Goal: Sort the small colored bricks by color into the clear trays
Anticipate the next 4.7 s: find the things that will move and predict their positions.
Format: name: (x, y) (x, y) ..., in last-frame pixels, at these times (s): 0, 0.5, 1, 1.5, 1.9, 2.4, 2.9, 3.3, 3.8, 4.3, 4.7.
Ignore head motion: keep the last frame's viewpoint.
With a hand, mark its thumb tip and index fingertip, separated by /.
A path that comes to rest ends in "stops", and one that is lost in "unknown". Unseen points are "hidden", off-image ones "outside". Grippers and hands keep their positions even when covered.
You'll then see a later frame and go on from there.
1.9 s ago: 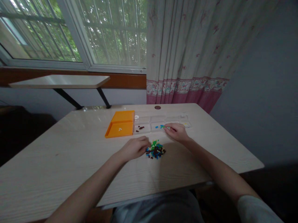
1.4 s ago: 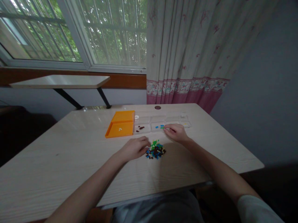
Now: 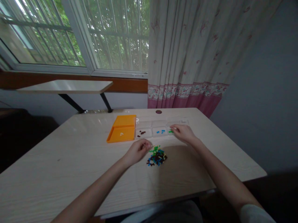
small white brick: hidden hidden (153, 144) (154, 145) (151, 142) (148, 140) (148, 140) (147, 140) (124, 133) stops
left hand: (150, 145)/(150, 148) (153, 147)/(152, 149) (153, 147)/(152, 145) (153, 147)/(153, 146) (151, 145)/(150, 143) (148, 142)/(147, 140) (148, 142)/(147, 140) (146, 140)/(146, 139) (124, 133)/(123, 134) (125, 133)/(124, 133) (152, 146)/(153, 147)
right hand: (172, 130)/(170, 129) (154, 149)/(153, 147) (157, 146)/(155, 146) (156, 147)/(155, 146) (163, 143)/(160, 142) (162, 146)/(158, 146) (160, 145)/(159, 145) (160, 145)/(159, 144) (162, 145)/(159, 144) (161, 145)/(161, 145) (156, 146)/(154, 145)

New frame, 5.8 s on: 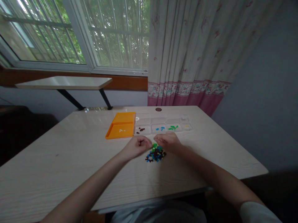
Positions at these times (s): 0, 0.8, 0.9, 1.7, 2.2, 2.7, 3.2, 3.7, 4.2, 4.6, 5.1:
small green brick: (155, 139) (167, 128) (168, 128) (177, 127) stops
small brown brick: hidden hidden hidden (144, 155) (144, 155) (150, 147) (151, 145) (151, 145) (141, 132) (141, 133) (138, 131)
left hand: (151, 147)/(149, 148) (148, 158)/(143, 156) (146, 158)/(144, 157) (140, 156)/(143, 157) (139, 156)/(143, 158) (145, 151)/(149, 151) (151, 148)/(150, 147) (150, 147)/(150, 147) (140, 135)/(140, 134) (141, 135)/(141, 135) (137, 132)/(137, 132)
right hand: (157, 139)/(156, 139) (167, 129)/(166, 129) (167, 129)/(166, 129) (178, 125)/(177, 126) (169, 131)/(166, 130) (153, 151)/(154, 150) (155, 148)/(154, 147) (156, 146)/(154, 145) (166, 150)/(165, 150) stops

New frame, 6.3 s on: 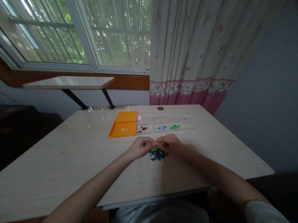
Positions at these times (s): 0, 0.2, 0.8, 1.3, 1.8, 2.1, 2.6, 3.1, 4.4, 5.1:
small white brick: (156, 143) (155, 143) (155, 141) (155, 142) (142, 130) (142, 131) (132, 124) (120, 128) (118, 130) (118, 130)
left hand: (157, 145)/(156, 147) (155, 145)/(155, 146) (154, 144)/(154, 141) (153, 143)/(154, 142) (143, 133)/(143, 132) (142, 133)/(143, 131) (131, 126)/(131, 125) (121, 129)/(118, 129) (153, 141)/(153, 138) (152, 142)/(153, 141)
right hand: (157, 145)/(156, 143) (157, 144)/(156, 143) (157, 143)/(157, 142) (158, 144)/(157, 142) (171, 150)/(168, 151) (170, 153)/(168, 152) (168, 152)/(167, 152) (168, 151)/(167, 150) (155, 138)/(156, 139) (155, 140)/(156, 140)

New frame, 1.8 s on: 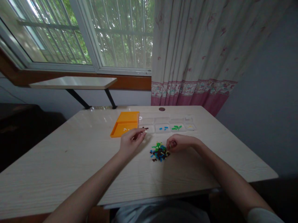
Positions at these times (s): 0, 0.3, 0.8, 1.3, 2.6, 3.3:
small white brick: (144, 131) (145, 131) (134, 124) (122, 128) (120, 130) (120, 130)
left hand: (144, 134)/(144, 132) (144, 134)/(144, 131) (133, 126)/(133, 125) (123, 129)/(120, 129) (154, 141)/(155, 139) (154, 142)/(155, 141)
right hand: (173, 151)/(169, 151) (171, 154)/(169, 153) (169, 153)/(168, 153) (169, 151)/(168, 151) (156, 138)/(157, 139) (157, 140)/(157, 141)

